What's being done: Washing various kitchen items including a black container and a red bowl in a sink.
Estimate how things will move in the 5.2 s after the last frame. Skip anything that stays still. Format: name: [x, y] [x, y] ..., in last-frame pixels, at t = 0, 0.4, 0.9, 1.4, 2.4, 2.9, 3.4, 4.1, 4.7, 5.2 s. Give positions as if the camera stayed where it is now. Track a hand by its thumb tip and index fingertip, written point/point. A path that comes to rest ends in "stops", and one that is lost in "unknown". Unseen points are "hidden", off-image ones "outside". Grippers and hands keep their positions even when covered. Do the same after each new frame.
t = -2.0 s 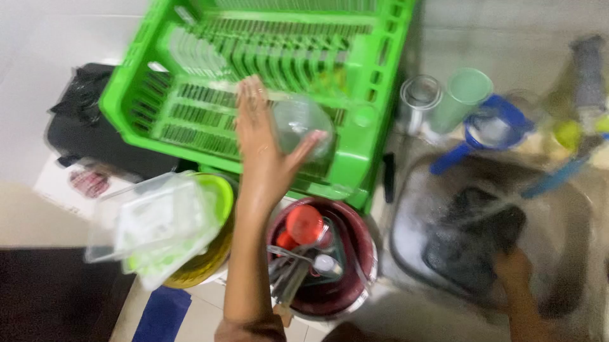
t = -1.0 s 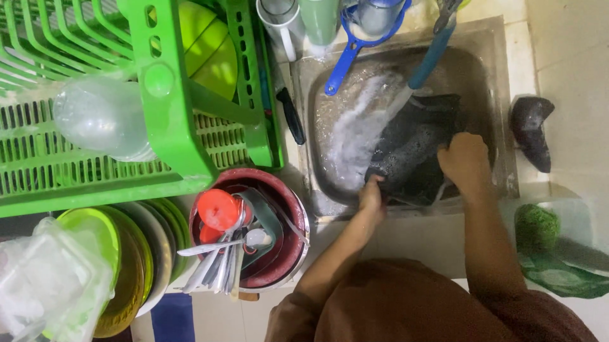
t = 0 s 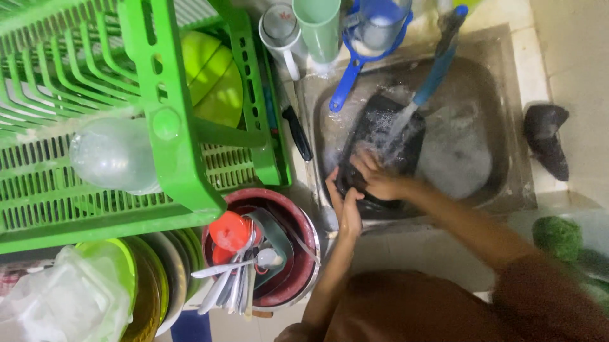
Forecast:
black rectangular container: [383, 147] [393, 143] [384, 160] [421, 134] [396, 147] [396, 140] [407, 123] [445, 122] [448, 136] [415, 120]
left hand: [359, 194]/[340, 169] [364, 192]/[345, 165] [384, 192]/[360, 158] [400, 115]/[390, 106] [367, 153]/[350, 143] [364, 144]/[354, 136] [362, 130]/[362, 126] [371, 120]/[378, 120] [377, 112]/[376, 117] [365, 130]/[360, 126]
right hand: [361, 182]/[351, 156] [375, 165]/[382, 167] [402, 126]/[389, 132] [456, 130]/[451, 124] [402, 104]/[438, 83] [398, 117]/[407, 85] [437, 89]/[474, 68] [481, 116]/[520, 117] [486, 137]/[523, 135] [399, 144]/[417, 111]

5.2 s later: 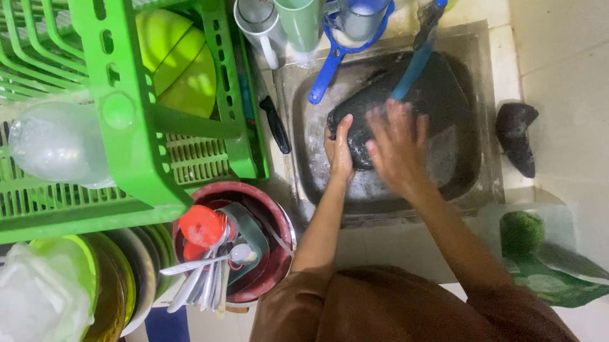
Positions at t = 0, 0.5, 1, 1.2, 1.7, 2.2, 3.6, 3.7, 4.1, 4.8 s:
black rectangular container: [398, 109] [397, 101] [362, 121] [382, 141] [364, 165] [411, 124] [412, 121] [406, 129] [400, 137] [402, 139]
left hand: [347, 119]/[342, 115] [351, 111]/[341, 107] [333, 136]/[324, 134] [346, 145]/[335, 143] [367, 164]/[334, 155] [360, 191]/[366, 163] [359, 163]/[359, 154] [360, 165]/[358, 158] [356, 162]/[349, 144] [351, 138]/[336, 126]
right hand: [381, 134]/[400, 100] [402, 149]/[396, 125] [368, 119]/[388, 81] [366, 110]/[383, 78] [406, 122]/[408, 110] [443, 148]/[477, 122] [359, 151]/[354, 137] [356, 129]/[349, 127] [348, 138]/[355, 141] [454, 149]/[466, 102]

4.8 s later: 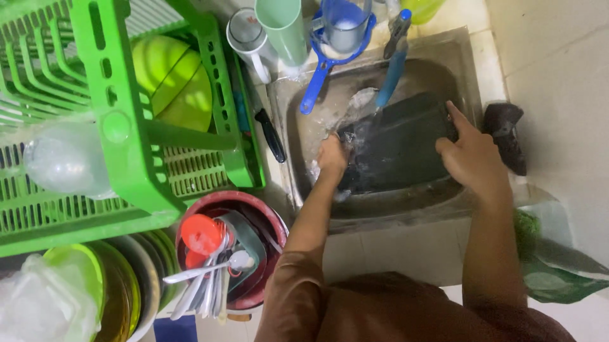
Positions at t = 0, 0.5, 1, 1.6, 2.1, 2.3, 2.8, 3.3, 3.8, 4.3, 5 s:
black rectangular container: [396, 144] [403, 140] [401, 127] [395, 132] [391, 141] [381, 145] [381, 148] [374, 143] [382, 142] [375, 151] [390, 128]
left hand: [348, 146]/[333, 135] [350, 135]/[338, 125] [346, 149]/[349, 137] [341, 151]/[355, 153] [353, 177]/[344, 158] [349, 184]/[334, 164] [345, 189]/[330, 168] [343, 186]/[328, 163] [338, 178]/[351, 172] [329, 166]/[327, 163] [336, 156]/[345, 152]
right hand: [443, 152]/[452, 106] [440, 147]/[459, 107] [451, 143]/[472, 107] [447, 140]/[459, 117] [373, 140]/[378, 133] [355, 159]/[355, 140] [346, 153]/[362, 131] [354, 154]/[358, 137] [432, 131]/[445, 117] [432, 150]/[421, 140] [442, 101]/[457, 97]

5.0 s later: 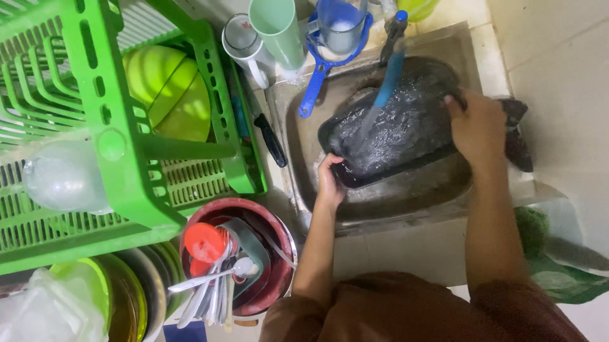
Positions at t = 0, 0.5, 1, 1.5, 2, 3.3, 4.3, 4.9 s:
black rectangular container: [390, 125] [353, 154] [361, 160] [397, 118] [389, 125] [374, 150] [379, 147] [404, 127]
left hand: [337, 156]/[346, 152] [322, 166]/[311, 158] [366, 206]/[331, 163] [368, 133]/[340, 116] [344, 139]/[342, 135] [345, 147]/[319, 142] [334, 214]/[351, 183] [346, 181]/[332, 170]
right hand: [442, 97]/[458, 92] [385, 134]/[397, 113] [392, 103]/[381, 124] [401, 127]/[451, 107] [414, 134]/[464, 119] [414, 117]/[424, 98] [425, 139]/[432, 110] [437, 122]/[459, 91]

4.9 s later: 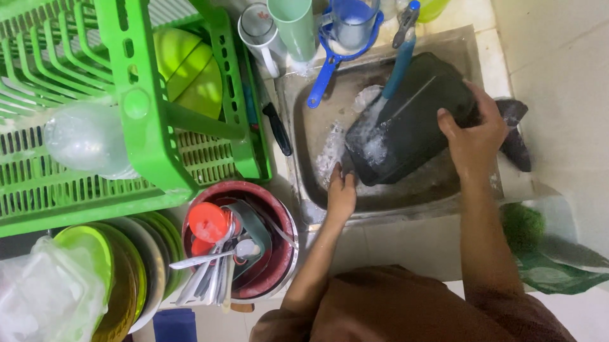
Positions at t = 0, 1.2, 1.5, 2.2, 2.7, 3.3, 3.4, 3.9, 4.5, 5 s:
black rectangular container: [409, 120] [397, 121] [406, 122] [383, 146] [385, 140] [372, 143] [389, 139] [380, 136] [392, 128] [371, 138]
left hand: [350, 171]/[337, 161] [358, 142]/[336, 136] [357, 132]/[341, 118] [354, 167]/[346, 161] [347, 178]/[326, 165] [340, 175]/[318, 162] [350, 172]/[321, 162] [341, 167]/[325, 159] [341, 145]/[352, 145] [306, 157]/[325, 143]
right hand: [442, 113]/[464, 84] [442, 141]/[453, 101] [444, 137]/[461, 98] [410, 141]/[410, 123] [358, 142]/[359, 134] [381, 135]/[382, 119] [376, 127]/[388, 108] [367, 152]/[359, 140] [441, 123]/[443, 87] [425, 143]/[419, 141]

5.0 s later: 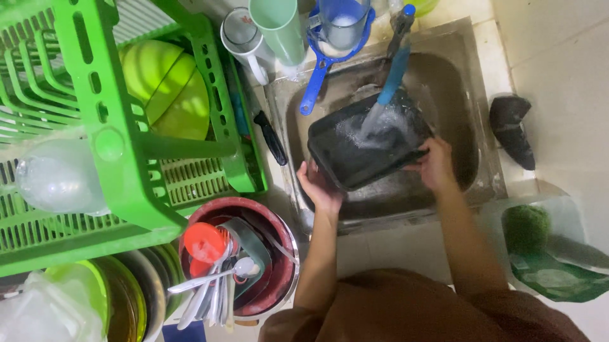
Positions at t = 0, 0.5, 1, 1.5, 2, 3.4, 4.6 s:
black rectangular container: [369, 140] [397, 139] [339, 163] [323, 155] [328, 166] [336, 147] [399, 118]
left hand: [304, 163]/[322, 146] [344, 162]/[352, 158] [331, 189]/[305, 185] [349, 198]/[301, 196] [357, 229]/[301, 205] [328, 156]/[288, 154] [350, 167]/[355, 159]
right hand: [425, 142]/[419, 140] [457, 140]/[455, 111] [368, 145]/[370, 139] [363, 136]/[351, 135] [360, 111]/[335, 120] [388, 113]/[383, 125] [438, 129]/[485, 103]

